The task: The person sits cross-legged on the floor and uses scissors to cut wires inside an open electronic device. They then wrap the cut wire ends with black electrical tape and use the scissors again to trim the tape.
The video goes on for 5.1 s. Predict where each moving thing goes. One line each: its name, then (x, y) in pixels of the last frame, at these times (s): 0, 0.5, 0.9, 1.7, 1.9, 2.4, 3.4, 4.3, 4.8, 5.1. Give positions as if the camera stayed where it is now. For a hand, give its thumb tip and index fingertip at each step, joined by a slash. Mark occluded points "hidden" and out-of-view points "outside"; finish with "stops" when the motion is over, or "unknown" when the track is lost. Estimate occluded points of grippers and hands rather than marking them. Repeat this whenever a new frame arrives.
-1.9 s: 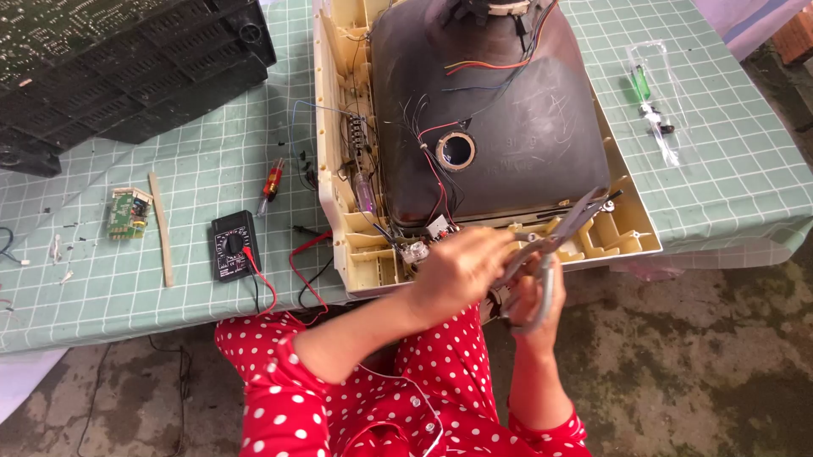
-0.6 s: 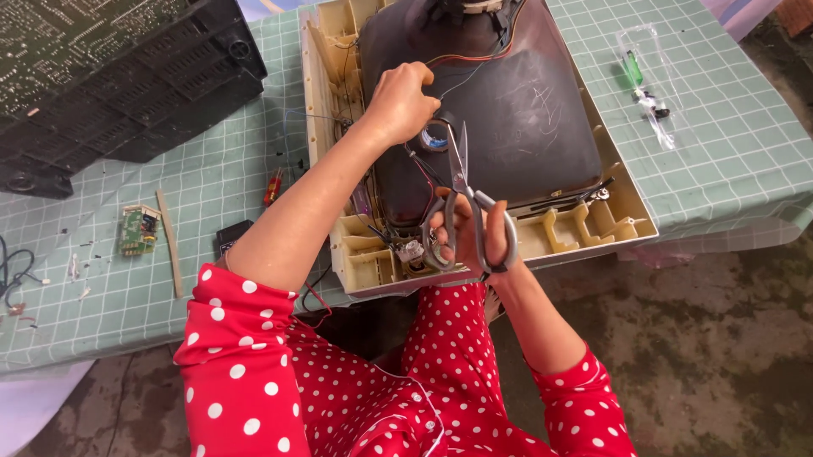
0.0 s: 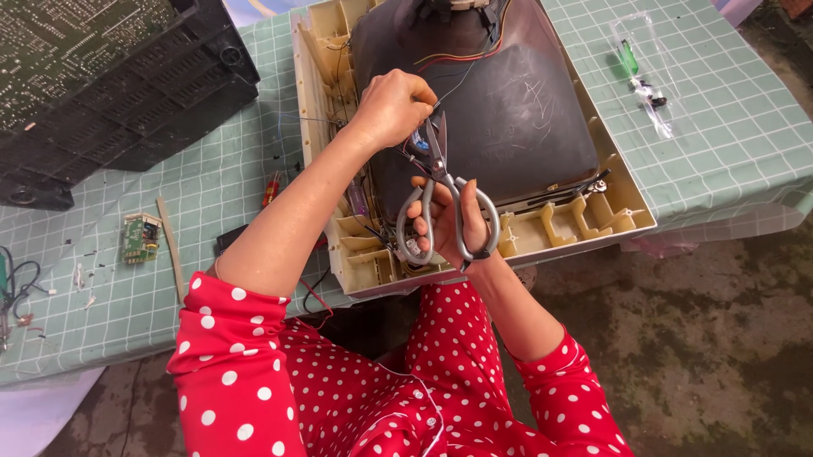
thin green wire: (457, 85) (466, 96) (470, 103) (468, 103) (473, 95) (472, 90) (469, 80) stops
left hand: (428, 108)/(437, 106) (424, 126)/(425, 117) (418, 125)/(423, 133) (428, 126)/(425, 134) (445, 108)/(435, 116) (438, 119)/(441, 125) (435, 100)/(436, 112) (424, 99)/(436, 110) (429, 98)/(440, 100) (441, 98)/(443, 108)
right hand: (472, 181)/(412, 181) (470, 178)/(413, 176) (469, 185)/(414, 174) (477, 182)/(415, 174) (471, 184)/(412, 178) (474, 184)/(417, 178) (457, 184)/(402, 175) (449, 182)/(406, 170) stops

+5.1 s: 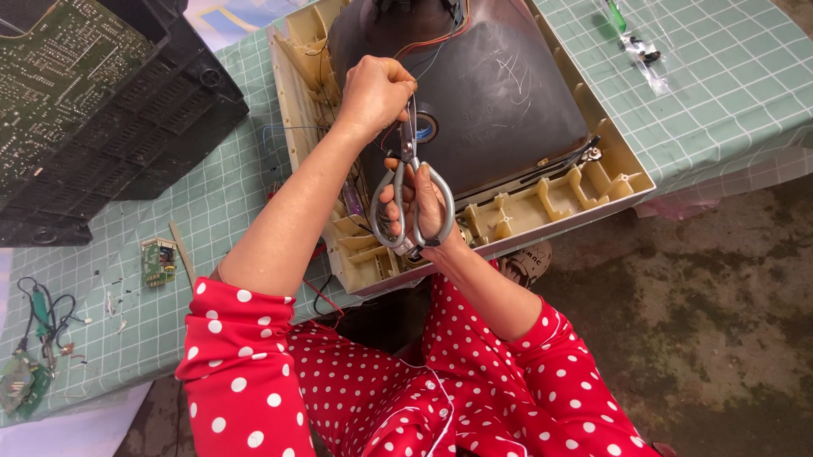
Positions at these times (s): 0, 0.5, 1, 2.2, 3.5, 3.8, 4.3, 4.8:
large grey metal scissors: (409, 163) (410, 161) (410, 163) (558, 135) (427, 65) (430, 72) (431, 79) (427, 80)
left hand: (411, 85)/(414, 94) (408, 85)/(414, 93) (405, 84)/(409, 91) (412, 80)/(413, 64) (414, 90)/(401, 38) (419, 92)/(409, 49) (417, 92)/(406, 94) (427, 82)/(424, 88)
right hand: (424, 165)/(387, 162) (424, 164)/(388, 161) (422, 166)/(390, 163) (547, 145)/(565, 116) (417, 79)/(418, 37) (422, 79)/(422, 41) (439, 88)/(427, 53) (425, 81)/(420, 54)

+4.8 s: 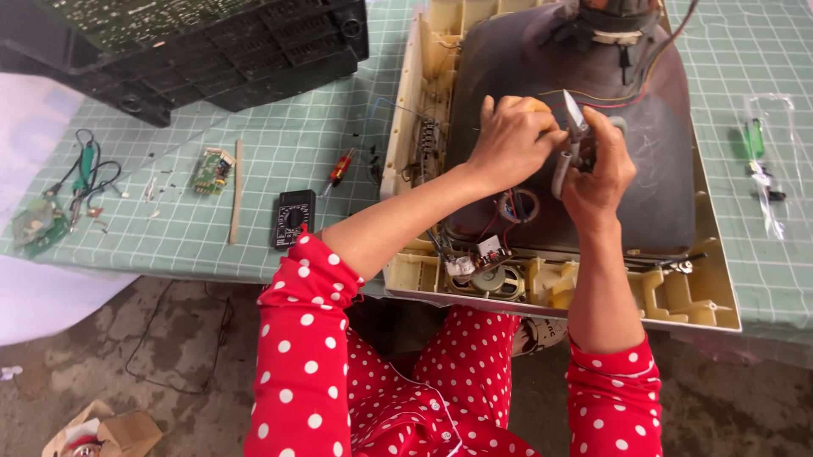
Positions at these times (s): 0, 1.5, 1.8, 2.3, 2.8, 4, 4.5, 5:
large grey metal scissors: (577, 136) (610, 136) (611, 127) outside (744, 266) (773, 257) stops
thin green wire: hidden (565, 131) (573, 124) (589, 123) (595, 118) (568, 127) (567, 133) (570, 133)
left hand: (565, 133)/(556, 137) (548, 139)/(547, 138) (544, 130)/(549, 132) (548, 134)/(553, 135) (552, 129)/(555, 131) (552, 128)/(557, 118) (550, 138)/(552, 136) (550, 137)/(552, 140)
right hand: (571, 135)/(589, 109) (582, 137)/(618, 113) (584, 134)/(623, 107) outside (746, 282)/(747, 268) (572, 127)/(573, 126) stops

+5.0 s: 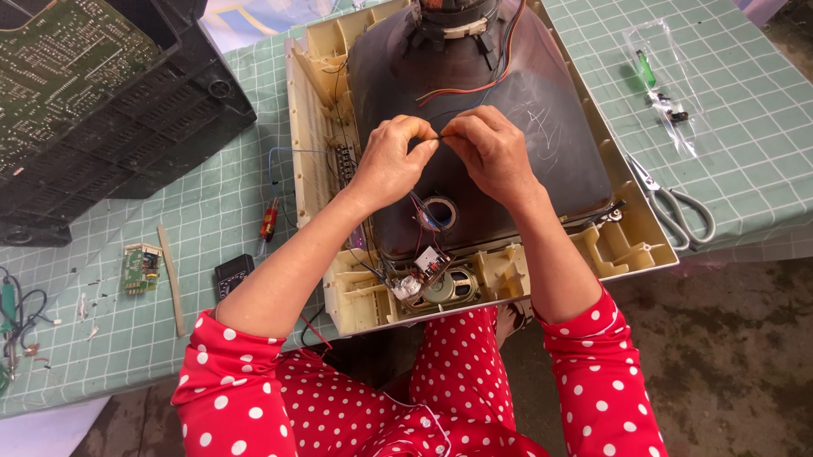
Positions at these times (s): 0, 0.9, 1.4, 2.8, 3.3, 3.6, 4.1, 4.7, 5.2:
thin red wire: (414, 198) (411, 193) (415, 189) (429, 146) (432, 149) (431, 146) (419, 144) (419, 155) (418, 158)
left hand: (432, 143)/(435, 144) (429, 138)/(432, 148) (431, 134)/(430, 148) (422, 133)/(430, 125) (430, 141)/(430, 156) (434, 150)/(423, 135) (417, 148)/(417, 146) (398, 174)/(389, 148) (395, 143)/(388, 122)

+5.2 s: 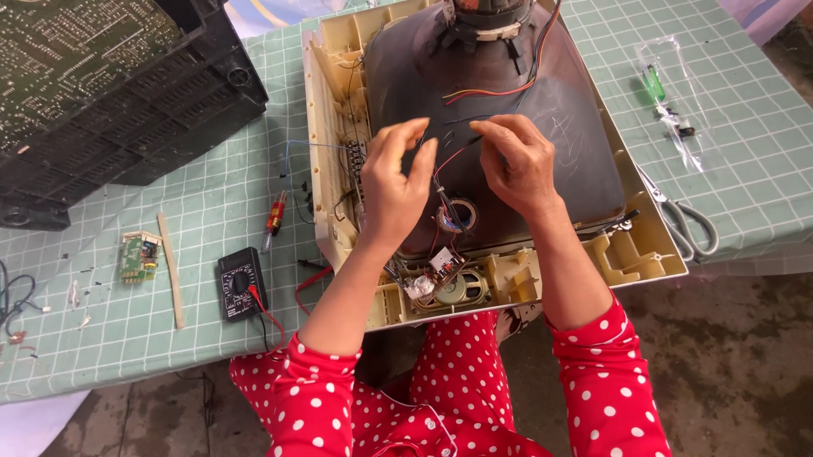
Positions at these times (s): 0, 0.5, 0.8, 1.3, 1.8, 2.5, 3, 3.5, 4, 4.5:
roll of black electrical tape: (456, 215) (456, 215) (456, 215) (456, 215) (456, 215) (457, 215) (490, 184) (464, 169) (453, 175) (467, 171)
thin green wire: (485, 132) (475, 116) stops
thin red wire: (448, 159) (434, 159) (444, 158) (430, 162) (425, 156) (422, 145) stops
left hand: (430, 142)/(425, 121) (430, 150)/(436, 145) (451, 168)/(451, 162) (430, 157)/(436, 150) (437, 161)/(440, 149) (426, 154)/(430, 154) (423, 155)/(427, 150) (437, 162)/(434, 147) (431, 160)/(429, 140) (456, 172)/(452, 145)
right hand: (489, 136)/(472, 124) (466, 152)/(457, 147) (462, 156)/(454, 151) (465, 150)/(466, 139) (456, 154)/(446, 146) (457, 217)/(464, 195) (495, 170)/(496, 152) (468, 167)/(476, 140) (467, 177)/(471, 143) (467, 187)/(479, 141)

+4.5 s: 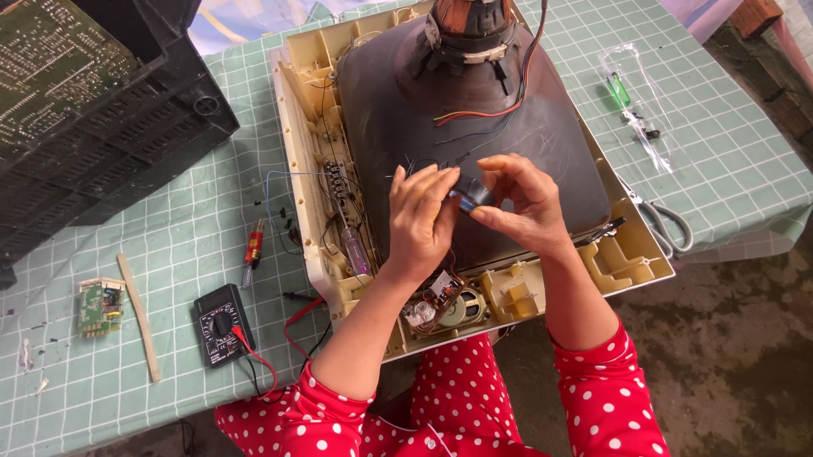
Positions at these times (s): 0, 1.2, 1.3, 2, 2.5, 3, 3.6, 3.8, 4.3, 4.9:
roll of black electrical tape: (469, 193) (467, 206) (467, 206) (494, 177) (498, 190) (503, 201) (521, 182) (521, 182) (498, 201) (496, 205)
thin green wire: (484, 143) (484, 143) (484, 143) (484, 143) (484, 143) (484, 143) (499, 137) (495, 138) (502, 138) (506, 138)
thin red wire: (439, 181) (439, 181) (439, 181) (439, 181) (439, 181) (434, 169) (459, 158) (455, 158) (465, 163) (472, 164)
left hand: (460, 196)/(457, 171) (450, 191)/(451, 175) (449, 192)/(450, 175) (414, 175)/(409, 154) (428, 179)/(429, 177) (423, 173)/(420, 155) (452, 143)/(449, 139) (457, 146)/(450, 142) (469, 158)/(461, 161) (471, 162)/(464, 167)
right hand: (472, 211)/(482, 164) (502, 195)/(533, 140) (484, 197)/(482, 167) (508, 177)/(503, 151) (506, 170)/(499, 159) (508, 165)/(498, 155) (536, 142)/(524, 136) (538, 141)/(527, 134) (504, 158)/(492, 154) (495, 164)/(485, 156)

